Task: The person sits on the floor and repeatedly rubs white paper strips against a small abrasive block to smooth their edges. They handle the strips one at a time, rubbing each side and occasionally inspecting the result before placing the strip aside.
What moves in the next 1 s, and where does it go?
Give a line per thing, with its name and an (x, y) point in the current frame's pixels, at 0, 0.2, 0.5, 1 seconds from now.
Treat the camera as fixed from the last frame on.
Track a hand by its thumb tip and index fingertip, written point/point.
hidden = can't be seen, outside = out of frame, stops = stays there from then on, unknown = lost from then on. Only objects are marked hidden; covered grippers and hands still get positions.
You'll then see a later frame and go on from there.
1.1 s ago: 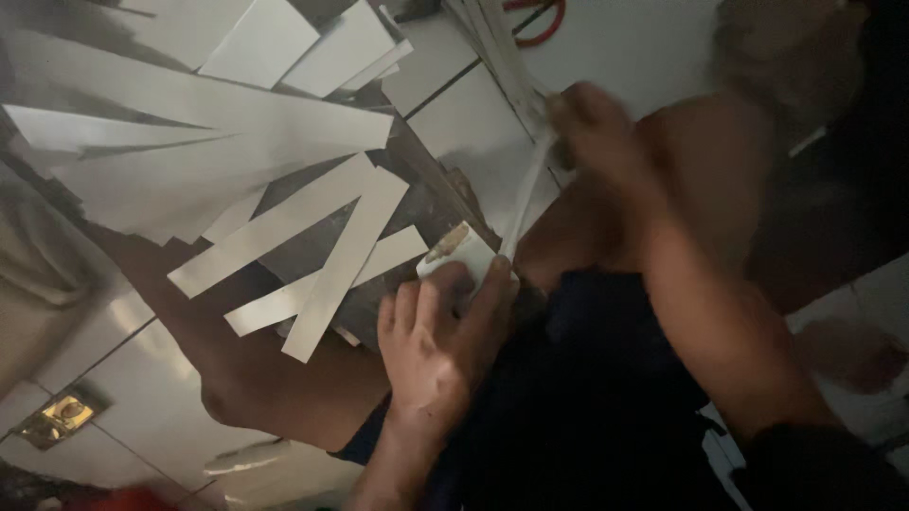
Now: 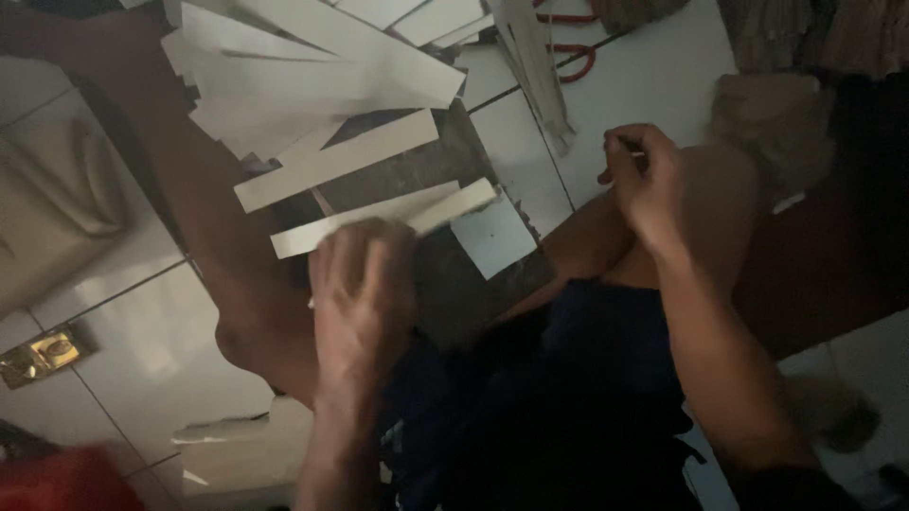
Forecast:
white paper strip: (405, 233) (446, 276) (435, 278) (424, 283)
left hand: (407, 255)/(411, 234) (442, 315)/(460, 272) (470, 299)/(463, 256) (480, 275)/(482, 239)
right hand: (610, 139)/(607, 133) (571, 204)/(565, 186) (522, 248)/(509, 219) (537, 235)/(511, 224)

